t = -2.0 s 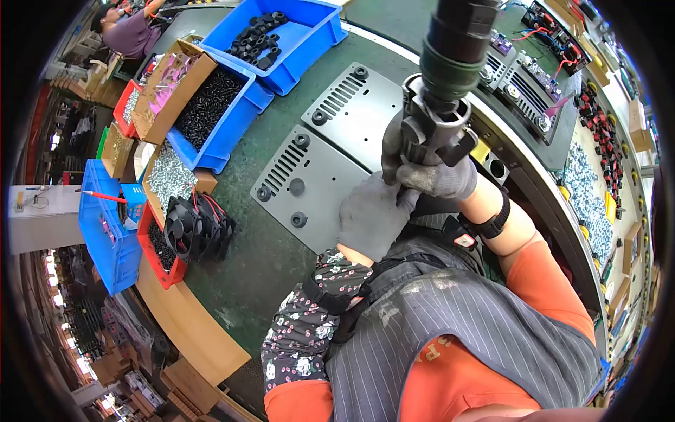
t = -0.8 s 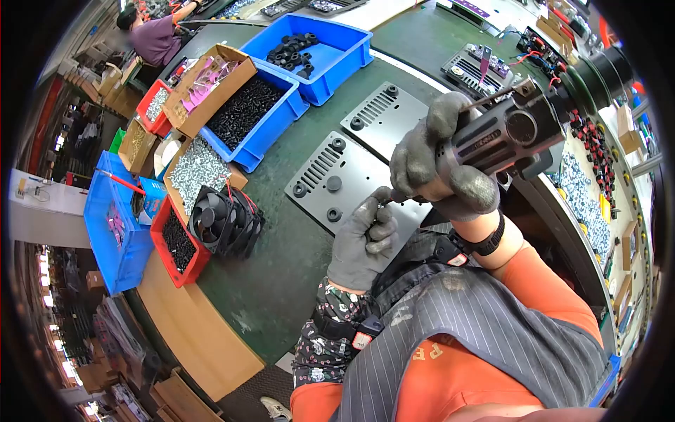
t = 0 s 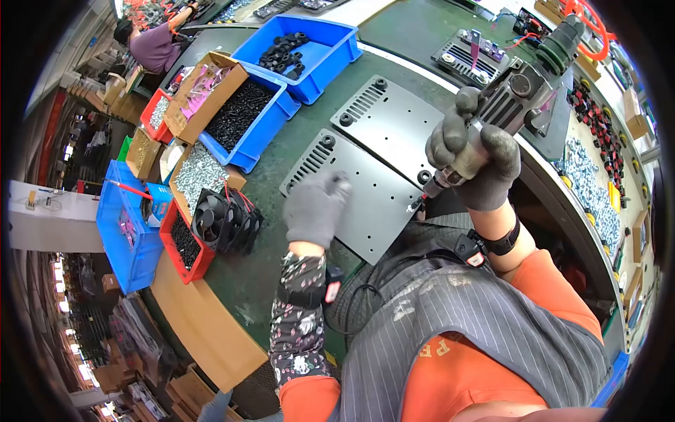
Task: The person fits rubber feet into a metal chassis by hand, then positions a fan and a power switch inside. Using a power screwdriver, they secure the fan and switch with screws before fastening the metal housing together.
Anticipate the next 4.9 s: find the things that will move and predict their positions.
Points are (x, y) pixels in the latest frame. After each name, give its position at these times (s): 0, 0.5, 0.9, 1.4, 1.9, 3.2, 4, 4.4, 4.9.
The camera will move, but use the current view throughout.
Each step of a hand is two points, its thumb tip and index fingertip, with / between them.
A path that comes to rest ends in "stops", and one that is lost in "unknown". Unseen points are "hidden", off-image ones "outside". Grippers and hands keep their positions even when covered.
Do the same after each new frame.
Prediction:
power screwdriver with orange hose: (504, 111) (503, 118) (439, 126) (434, 115) (449, 114) (453, 129) (386, 200) (393, 208) (333, 222)
black rubber foot: (340, 179) (407, 202) stops
left hand: (347, 189)/(339, 180) (411, 214)/(401, 195) (416, 199)/(400, 195) (372, 179)/(370, 170) (350, 202)/(355, 183) (320, 214)/(303, 196) (370, 252)/(354, 249) (370, 255)/(358, 251) (376, 258)/(359, 243)
right hand: (496, 134)/(463, 100) (452, 159)/(448, 118) (395, 183)/(391, 152) (415, 157)/(406, 127) (432, 138)/(423, 99) (435, 163)/(407, 127) (341, 255)/(331, 233) (348, 256)/(332, 234) (335, 265)/(315, 239)

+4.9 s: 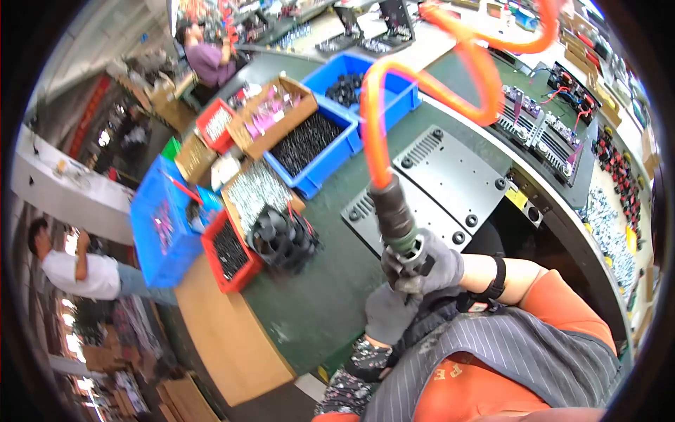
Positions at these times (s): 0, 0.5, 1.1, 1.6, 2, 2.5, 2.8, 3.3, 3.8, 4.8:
power screwdriver with orange hose: (403, 248) (469, 196) (465, 179) (445, 263) (437, 241) (423, 252) (421, 253) (425, 256) (491, 291) (523, 296)
left hand: (423, 289)/(409, 275) (246, 164)/(253, 166) (316, 188)/(315, 183) (389, 245)/(392, 225) (241, 229)/(223, 207) (235, 252)/(231, 250) (217, 254)/(217, 249) (216, 259)/(220, 251) (389, 273)/(400, 267) (463, 248)/(465, 247)
right hand: (399, 287)/(385, 262) (455, 258)/(431, 224) (443, 218)/(428, 182) (445, 290)/(414, 255) (431, 264)/(422, 242) (423, 278)/(410, 245) (421, 279)/(409, 246) (425, 279)/(411, 246) (502, 321)/(478, 288) (528, 323)/(514, 292)

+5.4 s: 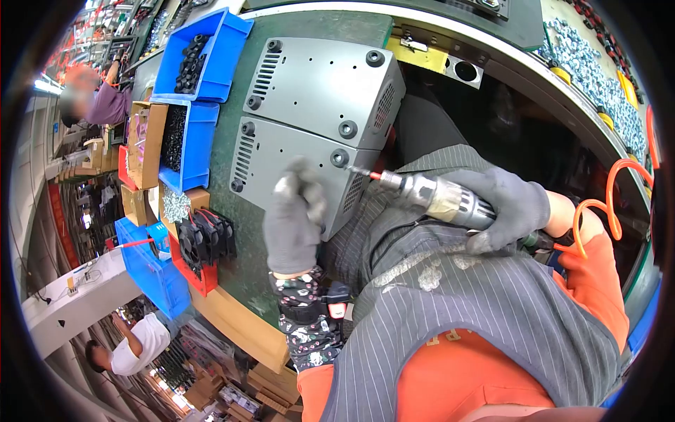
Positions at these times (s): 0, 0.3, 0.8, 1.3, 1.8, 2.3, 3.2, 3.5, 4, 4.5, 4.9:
power screwdriver with orange hose: (464, 208) (464, 183) (458, 177) (470, 177) (349, 243) (334, 249) (405, 196) (383, 180) (357, 179) (391, 171) (549, 104)
grey metal chassis: (295, 158) (295, 158) (295, 158) (295, 158) (295, 158) (295, 158) (258, 168) (261, 164) (262, 157) (258, 182) (265, 180)
black rubber foot: (340, 157) (340, 157) (340, 157) (340, 157) (340, 157) (340, 157) hidden hidden hidden hidden (289, 137)
left hand: (307, 181)/(317, 166) (267, 197)/(257, 172) (258, 184)/(266, 168) (254, 198)/(253, 181) (244, 232)/(261, 222) (285, 270)/(307, 244) (254, 188)/(231, 198) (258, 186)/(232, 191) (252, 187)/(232, 194) (214, 205)/(213, 193) (287, 265)/(278, 247)
right hand: (474, 248)/(439, 192) (473, 218)/(447, 163) (467, 206)/(440, 158) (481, 217)/(451, 161) (370, 282)/(339, 238) (360, 288)/(327, 244) (447, 258)/(382, 190) (406, 234)/(364, 181) (377, 236)/(350, 178) (412, 232)/(380, 161) (524, 108)/(524, 105)

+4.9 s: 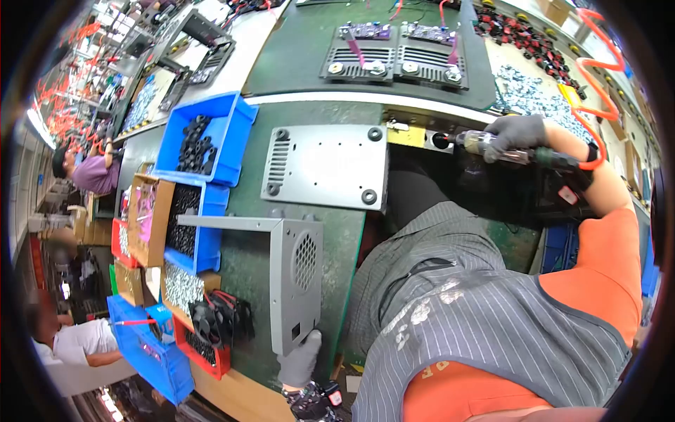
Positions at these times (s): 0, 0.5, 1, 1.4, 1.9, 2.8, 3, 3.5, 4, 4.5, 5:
power screwdriver with orange hose: (508, 150) (455, 114) stops
grey metal chassis: (287, 258) (289, 264) (279, 274) (295, 281) (295, 278) (284, 242) stops
grey metal chassis: (327, 166) (327, 166) (328, 165) (318, 177) (321, 202) (306, 154) stops
red and black power switch: hidden hidden hidden hidden hidden hidden hidden hidden hidden (510, 80) (382, 222)
red and black power switch: hidden hidden hidden hidden hidden hidden hidden hidden hidden (525, 89) (375, 186)
left hand: (320, 333)/(307, 318) (329, 315)/(311, 314) (299, 348)/(262, 347) (318, 326)/(295, 316) (336, 329)/(326, 318) (330, 280)/(311, 270) (331, 288)/(312, 277) (341, 309)/(328, 308) (355, 303)/(346, 301) (410, 242)/(402, 217) (373, 219)/(363, 181)
right hand: (492, 160)/(490, 156) (475, 135)/(460, 151) (400, 174)/(382, 182) (446, 149)/(420, 103) (406, 119)/(402, 165) (503, 68)/(498, 61) (488, 76)/(488, 61) (487, 57)/(486, 39) (496, 66)/(495, 54) (511, 98)/(513, 65) (395, 195)/(378, 166)

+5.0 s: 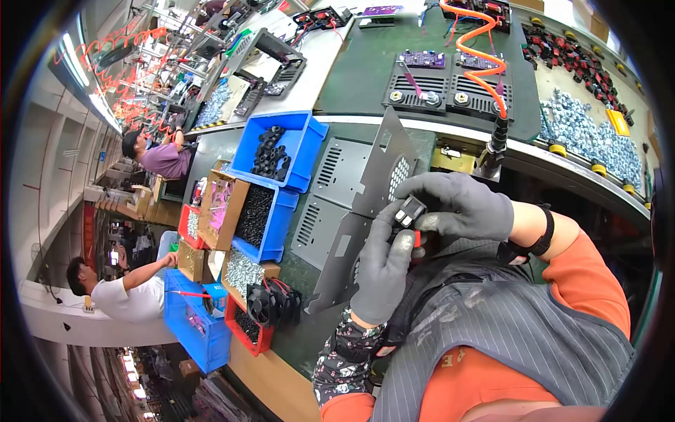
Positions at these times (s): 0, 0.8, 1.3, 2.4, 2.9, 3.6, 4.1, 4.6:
grey metal chassis: (332, 243) (332, 243) (332, 243) (342, 239) (332, 233) (310, 244) (335, 248) (335, 250)
grey metal chassis: (367, 174) (376, 184) (381, 176) (364, 169) stops
red and black power switch: (416, 239) (390, 144) (382, 130) stops
red and black power switch: (409, 211) hidden hidden (360, 243) (352, 243) (346, 235) (346, 244) (346, 244)
black cooling fan: (259, 304) (259, 304) (259, 304) (259, 304) (259, 304) (259, 304) (259, 304) (274, 296)
black cooling fan: hidden hidden hidden hidden hidden (259, 315) (259, 315) (281, 301)
left hand: (407, 236)/(404, 205) (385, 158)/(359, 158) (383, 139)/(357, 148) (327, 276)/(313, 262) (349, 257)/(326, 262) (342, 253)/(328, 254) (264, 320)/(216, 294) (286, 314)/(256, 277)
right hand: (424, 220)/(413, 196) (404, 156)/(390, 136) (390, 136)/(378, 103) (356, 250)/(365, 233) (364, 243)/(356, 209) (345, 254)/(346, 224) (346, 247)/(344, 219) (353, 238)/(351, 217)

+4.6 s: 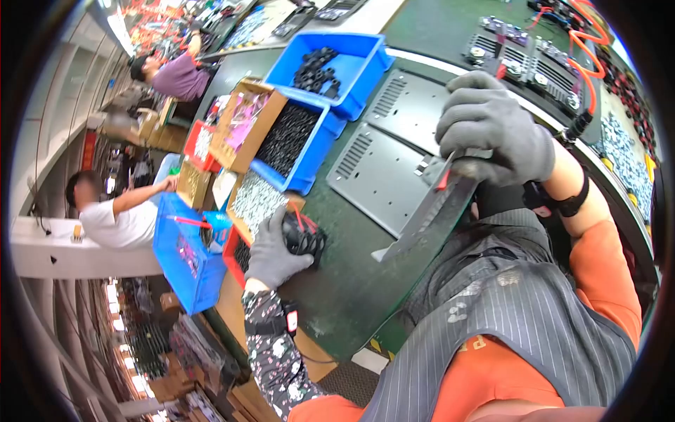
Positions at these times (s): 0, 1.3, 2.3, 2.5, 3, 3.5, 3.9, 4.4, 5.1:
power screwdriver with orange hose: (573, 130) (573, 130) (573, 130) (568, 136) (567, 142) (569, 145) (581, 197) (517, 232) (515, 234)
black cooling fan: (295, 234) (380, 168) stops
black cooling fan: (306, 242) (434, 105) stops
handful of black screws: hidden (292, 139) (268, 144) (265, 145) (260, 147) (257, 148) (310, 211) (359, 284) (312, 290)
left hand: (308, 259)/(280, 207) (313, 136)/(294, 135) (265, 136)/(271, 134) (259, 135)/(263, 129) (253, 138)/(256, 133) (254, 138)/(252, 136) (304, 209)/(307, 186) (354, 286)/(358, 268) (300, 288)/(311, 281)
right hand: (462, 174)/(459, 149) (465, 165)/(459, 147) (597, 89)/(584, 85) (566, 115)/(558, 124) (562, 162)/(551, 154) (559, 164)/(553, 166) (589, 223)/(572, 200) (525, 255)/(500, 224) (520, 252)/(497, 224)

